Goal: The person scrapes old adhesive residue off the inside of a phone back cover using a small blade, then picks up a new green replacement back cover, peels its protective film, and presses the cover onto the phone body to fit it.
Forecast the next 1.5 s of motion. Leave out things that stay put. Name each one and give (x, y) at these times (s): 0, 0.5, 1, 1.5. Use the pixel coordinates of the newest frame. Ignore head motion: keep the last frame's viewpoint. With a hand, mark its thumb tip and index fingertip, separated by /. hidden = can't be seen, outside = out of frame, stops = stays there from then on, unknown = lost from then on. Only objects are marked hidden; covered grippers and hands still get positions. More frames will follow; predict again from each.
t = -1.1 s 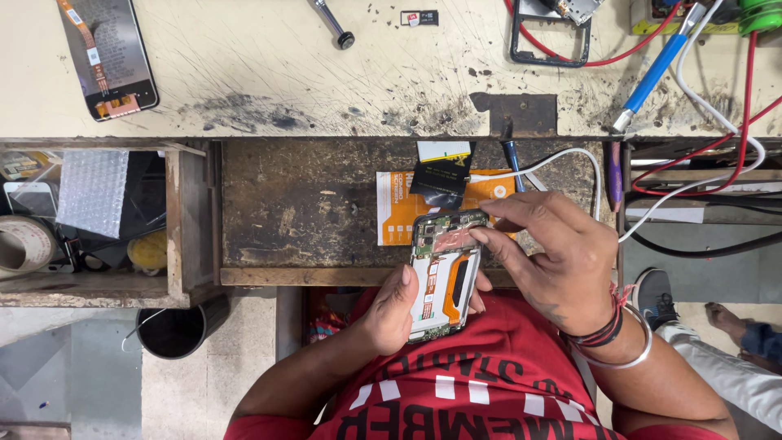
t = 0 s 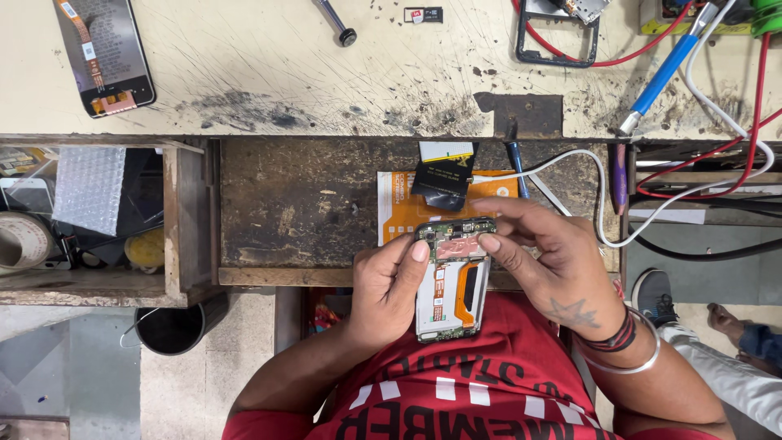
left hand: (425, 246)/(444, 250) (424, 247)/(438, 213) (429, 248)/(441, 215) (452, 267)/(446, 216)
right hand: (485, 242)/(482, 210) (486, 245)/(494, 214) (499, 258)/(500, 217) (499, 267)/(501, 227)

